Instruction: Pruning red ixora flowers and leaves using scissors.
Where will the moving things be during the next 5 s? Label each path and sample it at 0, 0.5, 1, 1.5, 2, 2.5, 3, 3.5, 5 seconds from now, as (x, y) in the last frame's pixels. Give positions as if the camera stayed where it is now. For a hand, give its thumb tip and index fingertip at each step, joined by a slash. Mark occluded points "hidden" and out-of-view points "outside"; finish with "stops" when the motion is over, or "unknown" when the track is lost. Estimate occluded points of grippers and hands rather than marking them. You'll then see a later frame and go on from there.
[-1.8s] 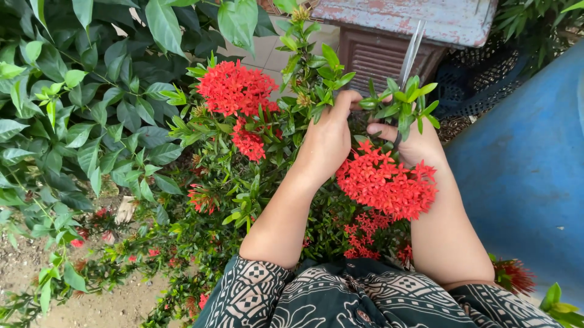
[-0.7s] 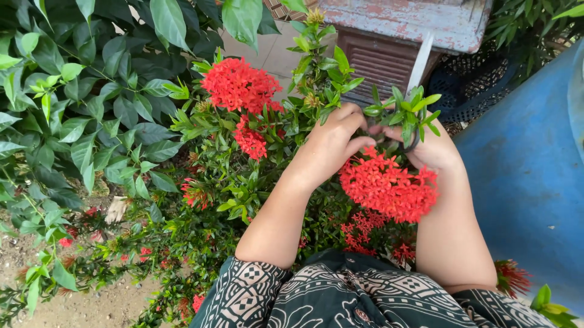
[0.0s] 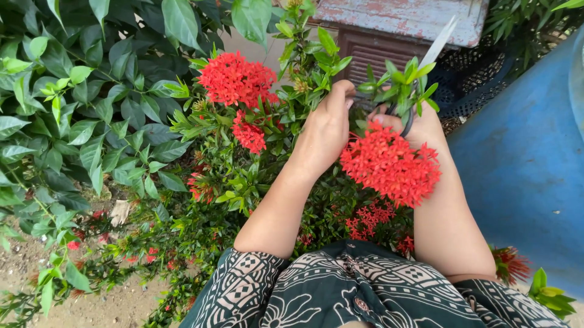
black-handled scissors: (418, 77) (421, 77) (409, 78) (412, 79) (413, 77) (419, 75) (421, 81) (425, 84) (404, 89)
left hand: (349, 104)/(349, 88) (365, 135)/(369, 110) (347, 119)/(352, 112) (362, 126)/(354, 118) (349, 115)/(344, 112) (357, 127)/(351, 113) (357, 134)/(357, 118) (359, 125)/(361, 120) (354, 116)/(357, 103)
right hand: (374, 120)/(382, 95) (382, 110)/(390, 94) (373, 129)/(382, 93) (371, 132)/(381, 88) (371, 132)/(380, 94) (378, 128)/(390, 87) (393, 106)/(406, 65) (381, 124)/(407, 70) (384, 134)/(383, 86)

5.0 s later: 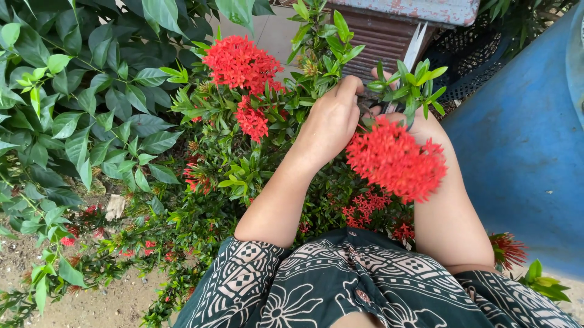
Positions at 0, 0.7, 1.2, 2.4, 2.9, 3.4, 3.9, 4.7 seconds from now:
black-handled scissors: (404, 75) (428, 76) (424, 76) (430, 77) (432, 61) (436, 82) (429, 112) (406, 99)
red ixora flower cluster on a stem: (395, 159) (389, 170) (387, 161) (398, 169) (395, 173) (395, 173) (397, 176) (376, 159)
left hand: (353, 103)/(357, 90) (349, 108)/(365, 99) (339, 125)/(356, 99) (381, 182)/(373, 155) (372, 178)/(373, 156) (370, 173)/(371, 154) (384, 136)/(389, 125) (364, 123)/(350, 124)
right hand: (383, 122)/(382, 72) (380, 112)/(396, 58) (372, 122)/(390, 63) (383, 126)/(391, 86) (387, 112)/(400, 78) (404, 113)/(410, 95) (396, 155)/(424, 103) (380, 137)/(420, 97)

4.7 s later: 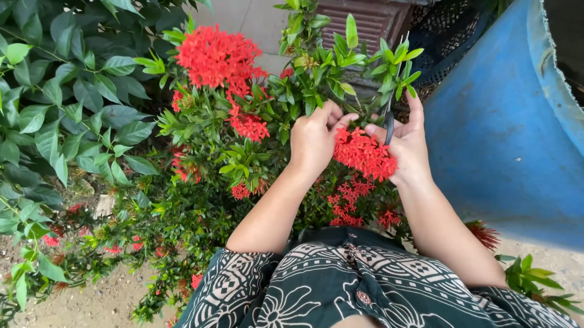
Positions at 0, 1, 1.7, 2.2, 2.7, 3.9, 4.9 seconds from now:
black-handled scissors: (393, 91) (393, 94) (395, 94) (395, 95) (391, 103) (394, 104) (398, 104)
red ixora flower cluster on a stem: (365, 153) (368, 159) (370, 164) (371, 159) (366, 168) (370, 167) (374, 167)
left hand: (352, 117)/(338, 118) (338, 107)/(335, 101) (334, 109)/(342, 111) (348, 118)/(350, 103) (346, 128)/(342, 114) (361, 132)/(362, 131) (355, 128)/(364, 117)
right hand: (368, 130)/(406, 88) (371, 138)/(403, 81) (375, 141)/(400, 86) (378, 146)/(392, 91) (370, 148)/(393, 85) (374, 146)/(402, 88) (377, 151)/(400, 89)

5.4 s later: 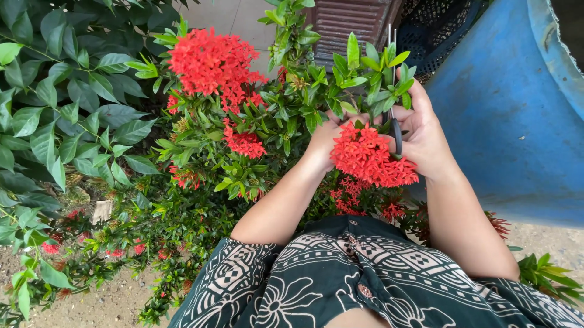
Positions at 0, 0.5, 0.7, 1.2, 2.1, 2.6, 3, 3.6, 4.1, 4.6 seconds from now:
black-handled scissors: (393, 91) (392, 89) (396, 85) (395, 88) (411, 83) (403, 86) (412, 86) (407, 83) (431, 77) (399, 79)
red ixora flower cluster on a stem: (371, 157) (375, 154) (375, 152) (377, 149) (383, 166) (378, 167) (371, 167) (372, 165) (372, 162) (369, 154)
left hand: (363, 116)/(368, 116) (368, 119)/(361, 96) (355, 122)/(360, 111) (358, 114)/(362, 113) (372, 142)/(373, 102) (368, 144)/(368, 104) (362, 145)/(365, 102) (362, 140)/(361, 107) (360, 136)/(360, 111) (345, 126)/(349, 122)
right hand: (372, 141)/(398, 72) (377, 136)/(409, 70) (381, 132)/(413, 70) (388, 134)/(421, 65) (384, 121)/(391, 92) (376, 123)/(381, 97) (385, 111)/(386, 96) (369, 121)/(376, 93) (393, 102)/(401, 84) (366, 121)/(370, 94)

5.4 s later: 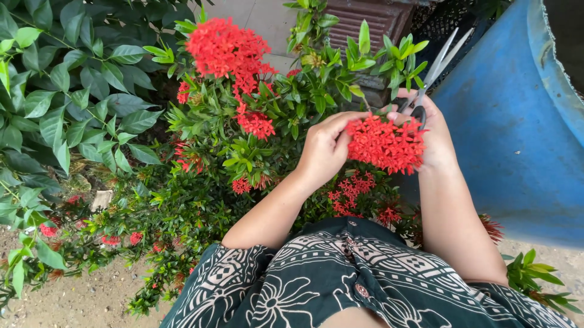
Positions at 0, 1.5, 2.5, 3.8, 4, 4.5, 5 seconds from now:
black-handled scissors: (425, 86) (478, 85) (410, 78) (431, 61) (410, 56) (395, 54) (419, 60)
red ixora flower cluster on a stem: (385, 144) (372, 148) stops
leafy ixora sprig with spent flower head: (310, 13) (338, 110) (324, 95) (326, 102) (329, 104) (330, 94) (316, 82)
left hand: (351, 129)/(364, 114) (355, 131)/(338, 79) (343, 106)/(345, 98) (339, 104)/(340, 90) (340, 105)/(341, 87) (343, 101)/(341, 91) (332, 90)/(331, 79)
right hand: (394, 115)/(399, 95) (428, 110)/(440, 88) (358, 117)/(374, 86) (387, 82)/(400, 60) (364, 91)/(382, 53) (362, 94)/(368, 60) (373, 85)/(384, 55)

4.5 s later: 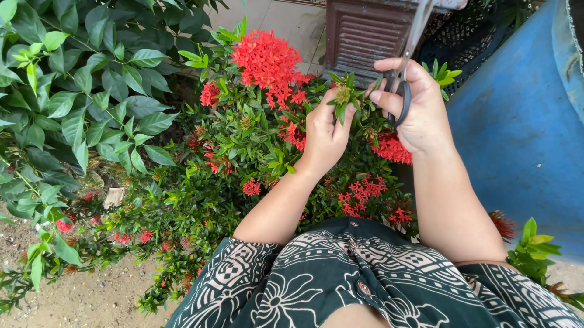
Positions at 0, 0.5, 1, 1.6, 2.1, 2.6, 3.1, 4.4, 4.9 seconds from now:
black-handled scissors: (407, 58) (430, 64) (401, 71) (423, 71) (420, 69) (426, 69) (451, 67) (404, 93) (452, 70)
leafy ixora sprig with spent flower head: (344, 97) (331, 83) (338, 83) (332, 87) (342, 95) (344, 100) (329, 91) (370, 101) (422, 78)
left hand: (354, 104)/(352, 94) (343, 93)/(342, 83) (351, 94)/(348, 89) (342, 94)/(342, 87) (352, 105)/(349, 99) (354, 108)/(352, 97) (340, 99)/(345, 95) (339, 98)/(347, 98) (376, 110)/(371, 76)
right hand: (372, 97)/(379, 65) (385, 88)/(395, 59) (360, 101)/(377, 66) (369, 99)/(397, 63) (374, 100)/(390, 72) (384, 96)/(397, 72) (409, 87)/(421, 60) (360, 124)/(379, 78) (410, 90)/(418, 69)

